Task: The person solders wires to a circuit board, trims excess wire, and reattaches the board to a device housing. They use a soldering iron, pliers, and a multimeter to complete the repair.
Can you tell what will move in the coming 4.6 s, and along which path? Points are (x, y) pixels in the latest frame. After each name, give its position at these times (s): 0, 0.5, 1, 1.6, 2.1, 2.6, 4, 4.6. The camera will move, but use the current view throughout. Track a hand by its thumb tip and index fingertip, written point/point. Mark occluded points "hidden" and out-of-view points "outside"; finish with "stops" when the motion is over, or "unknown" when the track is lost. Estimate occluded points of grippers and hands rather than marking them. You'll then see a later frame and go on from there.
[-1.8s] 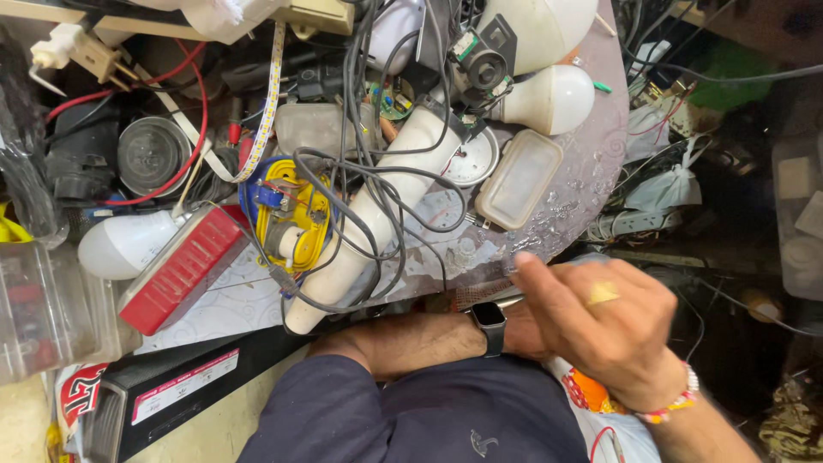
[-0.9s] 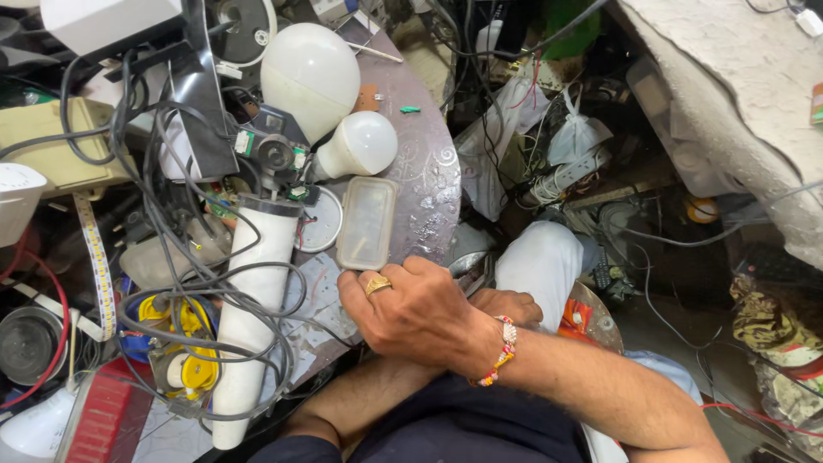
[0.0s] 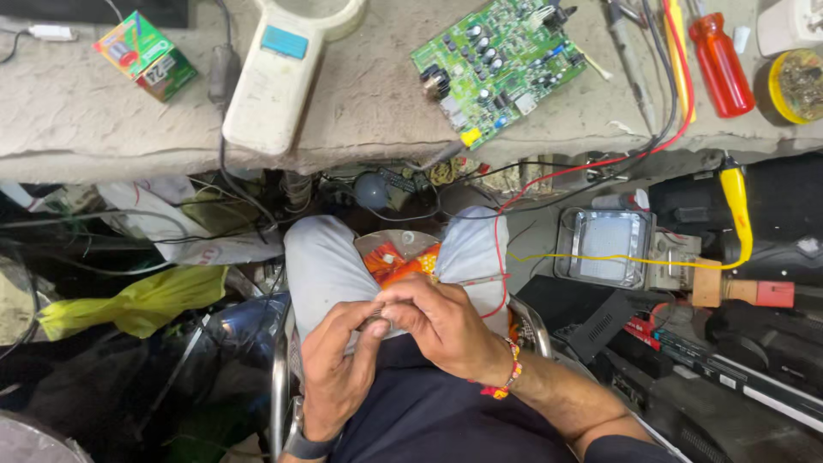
small black three-legged component: (378, 314) (459, 269) (562, 188) (549, 207) (535, 198) (528, 218) (571, 153) (531, 135)
left hand: (384, 323)/(375, 303) (447, 295)/(460, 274) (505, 228)/(503, 191) (510, 223)/(522, 195) (513, 206)/(508, 194) (502, 238)/(509, 217) (490, 166)/(480, 96) (494, 159)/(444, 13)
right hand: (392, 312)/(390, 297) (472, 271)/(461, 264) (565, 185)/(569, 166) (547, 200)/(546, 182) (532, 204)/(535, 181) (526, 218)/(526, 204) (565, 153)/(571, 131) (529, 147)/(541, 135)

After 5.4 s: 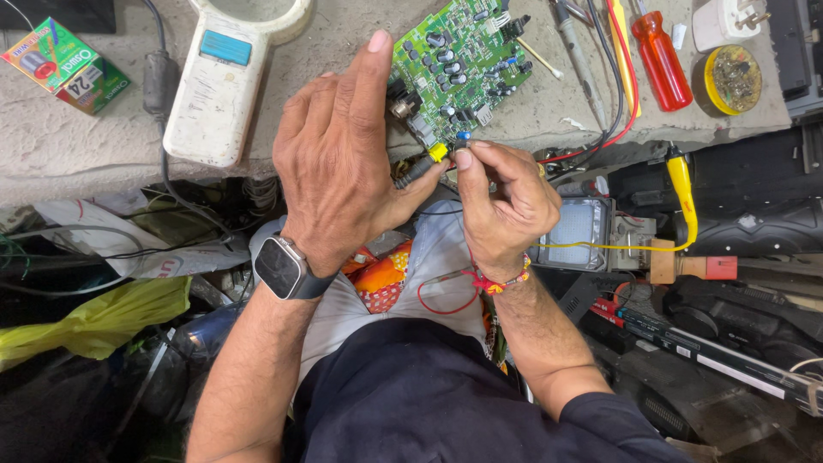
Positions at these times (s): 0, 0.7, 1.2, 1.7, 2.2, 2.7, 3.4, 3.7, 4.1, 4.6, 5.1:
left hand: (430, 161)/(364, 51) (440, 159)/(375, 54) (440, 164)/(374, 54) (440, 163)/(379, 61) (435, 161)/(383, 64) (436, 161)/(383, 64) (439, 166)/(385, 62) (432, 167)/(383, 67) (430, 166)/(386, 65) (433, 167)/(387, 70) (433, 170)/(388, 74)

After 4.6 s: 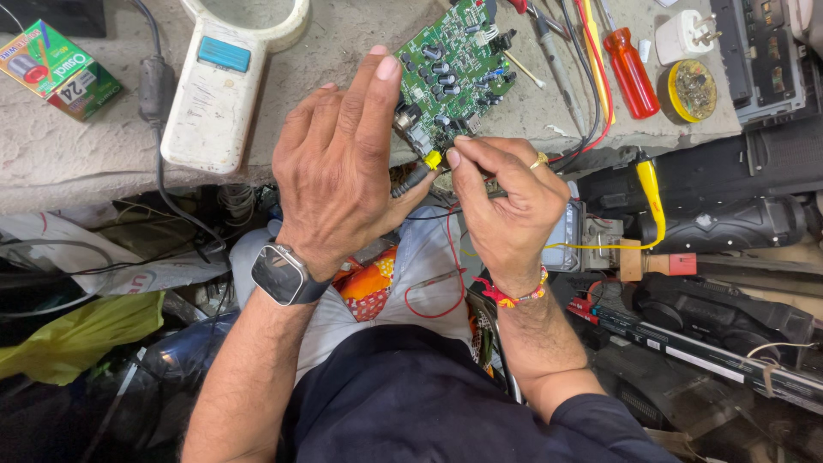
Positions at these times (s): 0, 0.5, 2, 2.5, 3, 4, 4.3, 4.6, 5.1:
left hand: (423, 168)/(379, 70) (423, 171)/(380, 74) (420, 171)/(375, 76) (438, 220)/(376, 67) (484, 73)/(509, 47) (551, 76)/(534, 64) (517, 44)/(540, 58) (515, 48)/(528, 71) (527, 32)/(532, 48)
right hand: (457, 152)/(465, 137) (458, 151)/(466, 135) (453, 151)/(461, 136) (450, 156)/(453, 136) (453, 153)/(465, 139) (443, 188)/(471, 163) (452, 197)/(488, 156) (461, 197)/(497, 161) (449, 191)/(498, 144)

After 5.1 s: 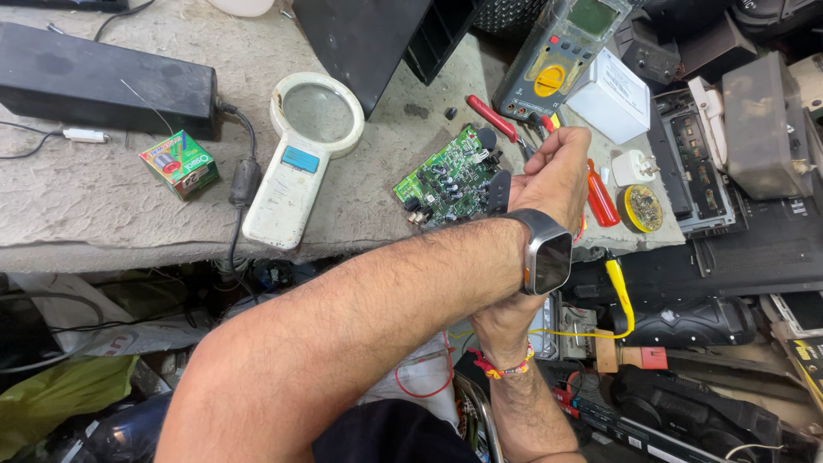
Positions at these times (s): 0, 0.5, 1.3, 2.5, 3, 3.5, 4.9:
left hand: (519, 167)/(521, 176) (505, 169)/(515, 181) (472, 326)/(507, 294) (441, 364)/(446, 349) (337, 387)/(328, 387) (384, 398)/(378, 393) (541, 437)/(543, 423)
right hand: (453, 278)/(495, 245) (455, 277)/(490, 251) (484, 316)/(499, 301) (553, 276)/(563, 272) (635, 304)/(633, 309) (536, 293)/(531, 295) (520, 340)/(513, 335)

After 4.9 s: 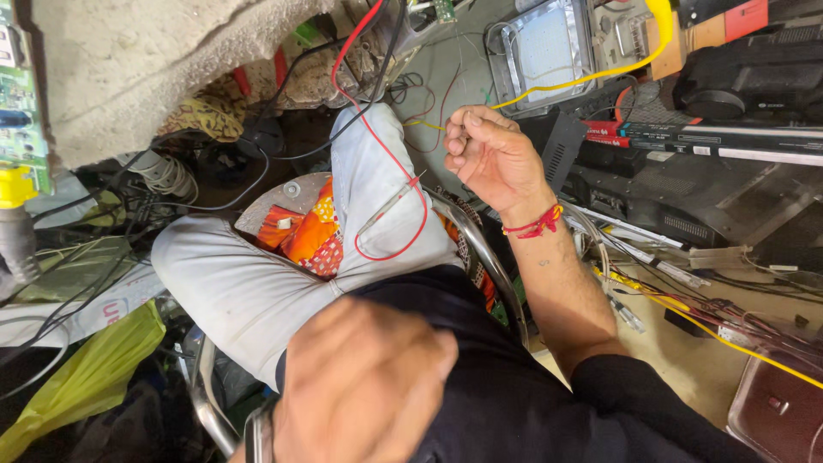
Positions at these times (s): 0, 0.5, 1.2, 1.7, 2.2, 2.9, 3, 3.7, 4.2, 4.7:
yellow soldering iron: (660, 10) (660, 10) outside (745, 7) (605, 43) (578, 37) (577, 33) (664, 56) (774, 174) hidden
narrow green circuit board strip: (444, 9) (444, 9) (436, 2) (428, 3) (428, 5) (428, 8) (427, 7) outside stops
left hand: (447, 342)/(433, 337) (427, 120)/(412, 106) (436, 43)/(437, 50) (423, 49)/(425, 46) (423, 56)/(419, 45) (422, 54)/(420, 42) (423, 53)/(421, 42) (439, 65)/(413, 97) (375, 166)/(391, 142) (346, 226)/(365, 194)
right hand: (474, 121)/(461, 118) (435, 143)/(428, 141) outside (776, 37)/(741, 40) (634, 74)/(623, 82) (613, 59)/(607, 81) (614, 56)/(608, 82) (706, 66)/(673, 78) (802, 203)/(782, 123) (434, 221)/(532, 159)

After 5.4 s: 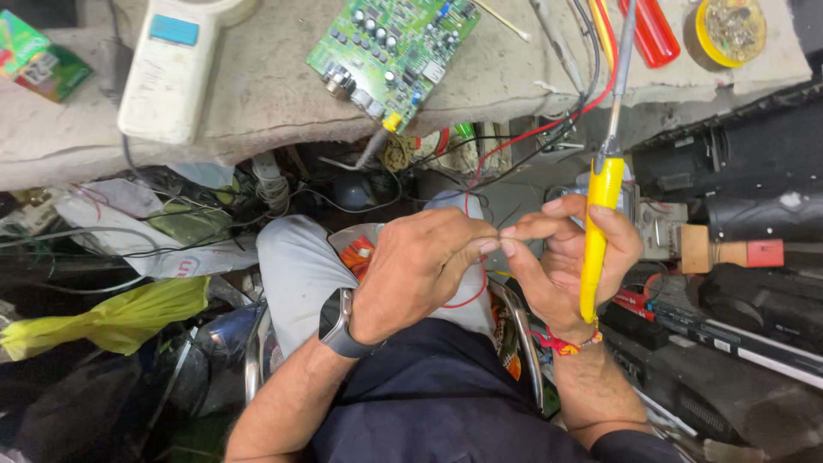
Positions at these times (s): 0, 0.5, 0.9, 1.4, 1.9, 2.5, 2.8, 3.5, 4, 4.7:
yellow soldering iron: (604, 190) (605, 149) (573, 162) (567, 152) (588, 196) (594, 224) (583, 227) (580, 217) (568, 196) (555, 184)
left hand: (496, 249)/(493, 226) (439, 219)/(435, 221) (443, 224)/(437, 223) (441, 229)/(431, 211) (386, 131)/(375, 117) (388, 108)/(382, 98) (388, 106)/(384, 96) (389, 106)/(385, 91) (388, 107)/(384, 98) (388, 106)/(384, 98)
right hand: (507, 244)/(595, 209) (501, 216)/(593, 190) (471, 226)/(562, 194) (467, 218)/(557, 182) (616, 243)/(629, 181) (617, 239)/(610, 222) (608, 241)/(605, 224) (605, 231)/(604, 212) (569, 208)/(588, 184) (561, 194)/(579, 170)

